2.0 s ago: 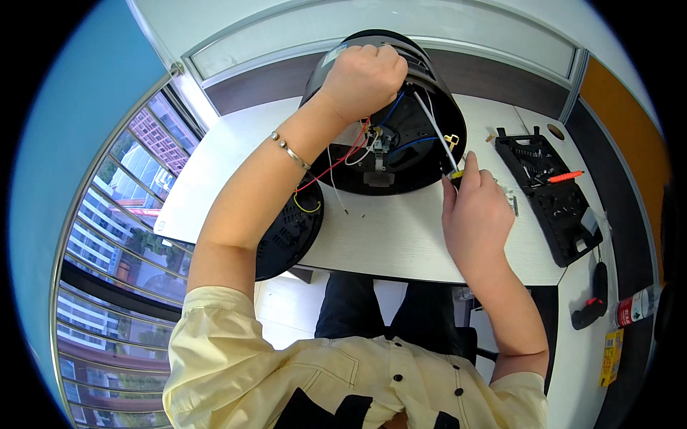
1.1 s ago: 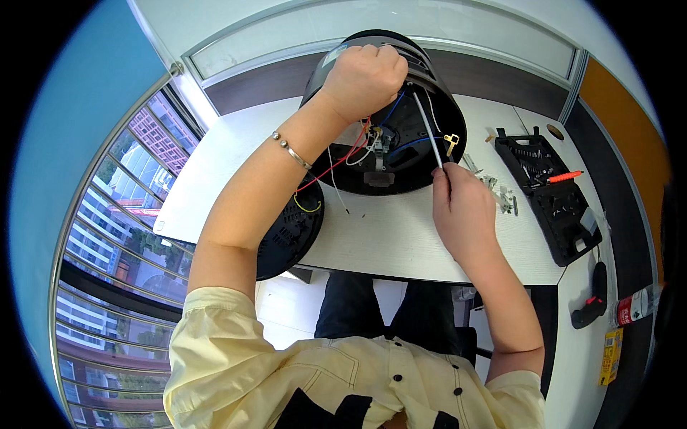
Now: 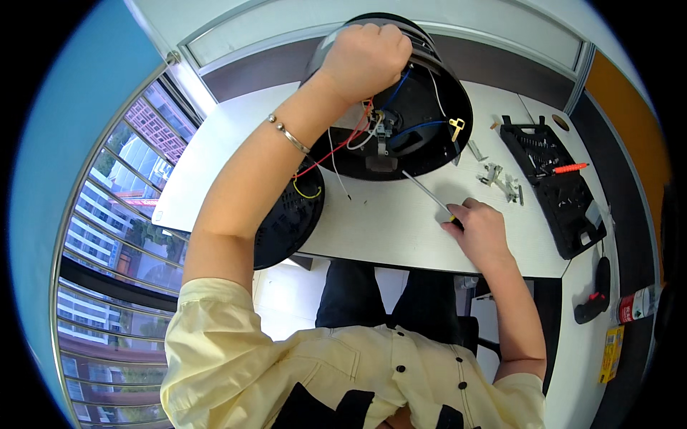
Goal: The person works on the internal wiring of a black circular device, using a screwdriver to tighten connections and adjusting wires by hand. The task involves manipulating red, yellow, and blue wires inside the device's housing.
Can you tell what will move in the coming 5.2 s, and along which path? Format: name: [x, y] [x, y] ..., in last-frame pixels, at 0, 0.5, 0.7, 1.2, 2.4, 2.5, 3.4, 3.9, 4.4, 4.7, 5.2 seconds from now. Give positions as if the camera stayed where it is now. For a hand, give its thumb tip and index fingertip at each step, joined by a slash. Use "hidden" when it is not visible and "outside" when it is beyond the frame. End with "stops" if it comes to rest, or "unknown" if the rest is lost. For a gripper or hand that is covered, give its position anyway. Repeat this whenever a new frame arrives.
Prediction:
black round cooker housing: [395, 105] [401, 107] [398, 106] [386, 103] [401, 112] [400, 112] [395, 107] [390, 102] [379, 96] [371, 98] [368, 101]
yellow and black screwdriver: [451, 218] [489, 212] stops
left hand: [394, 55]/[390, 55] [395, 55]/[391, 54] [395, 56]/[389, 56] [393, 56]/[389, 55] [386, 52]/[385, 48] [381, 48]/[382, 43] [384, 56]/[384, 54] [382, 58]/[380, 58] [373, 62]/[371, 59] [368, 64]/[368, 61] [368, 64]/[365, 62]
right hand: [450, 225]/[456, 215] [479, 199]/[484, 189] [439, 139]/[438, 136] [408, 69]/[402, 73] [529, 194]/[528, 195] [531, 199]/[529, 199] [558, 208]/[589, 129] [510, 207]/[553, 114] [415, 70]/[413, 46] [408, 58]/[409, 50] [400, 62]/[400, 53]

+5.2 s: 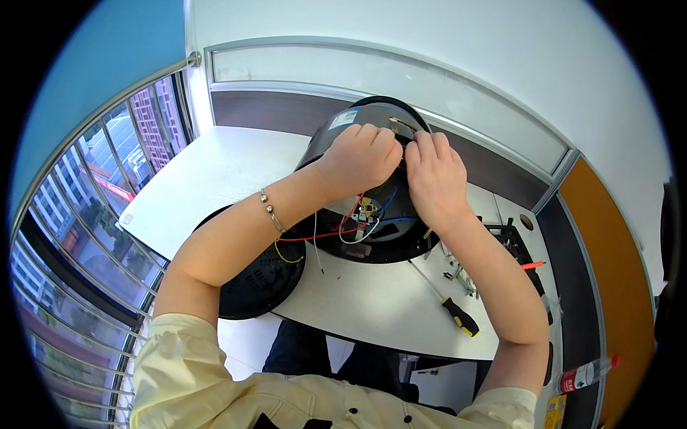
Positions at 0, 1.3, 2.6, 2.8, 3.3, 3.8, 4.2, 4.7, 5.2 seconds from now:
left hand: [382, 158]/[381, 156] [389, 162]/[406, 149] [386, 160]/[401, 144] [388, 160]/[398, 149] [386, 158]/[389, 151] [384, 157]/[388, 151] [386, 161]/[395, 148] [378, 160]/[399, 144] [379, 160]/[399, 142]
right hand: [411, 164]/[414, 157] [417, 169]/[422, 153] [413, 166]/[415, 157] [415, 165]/[417, 153] [429, 187]/[446, 171] [421, 181]/[411, 172] [415, 177]/[413, 181] [411, 179]/[413, 185] [407, 183]/[412, 176]

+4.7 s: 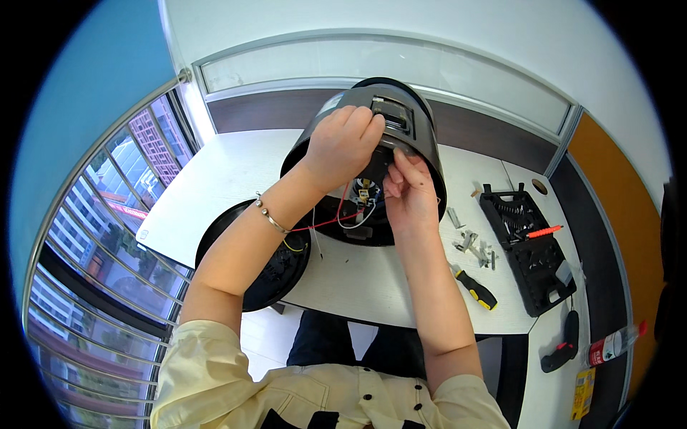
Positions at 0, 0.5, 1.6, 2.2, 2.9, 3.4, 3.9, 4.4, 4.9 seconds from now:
left hand: [364, 137]/[381, 117] [365, 137]/[380, 116] [367, 135]/[381, 115] [375, 135]/[380, 124] [377, 132]/[381, 120] [370, 134]/[381, 116] [373, 134]/[382, 118] stops
right hand: [399, 151]/[403, 156] [396, 155]/[401, 148] [411, 154]/[413, 154] [415, 155]/[412, 148] [411, 156]/[415, 129] [410, 147]/[409, 138] [413, 147]/[409, 130] [413, 146]/[410, 130] [414, 143]/[415, 140]

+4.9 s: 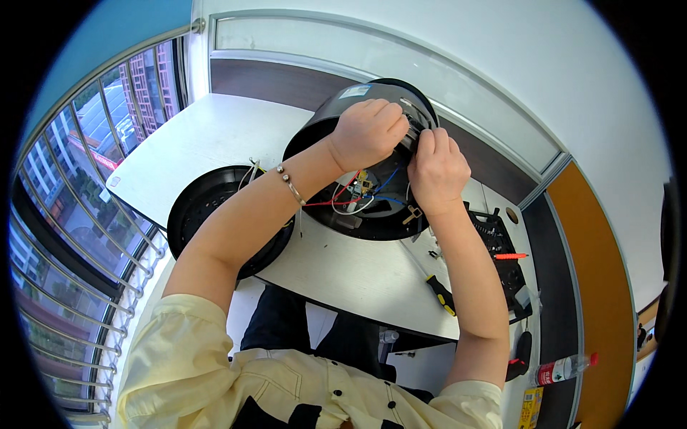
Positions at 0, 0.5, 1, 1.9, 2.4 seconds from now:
black round cooker housing: [363, 168] [362, 168] [369, 163] [395, 174] [369, 169]
left hand: [388, 132]/[403, 120] [392, 136]/[399, 125] [385, 136]/[403, 125] [367, 127]/[391, 118] [387, 133]/[407, 117]
right hand: [422, 148]/[424, 146] [423, 151]/[424, 146] [421, 154]/[424, 151] [407, 156]/[413, 152] [430, 154]/[431, 146]

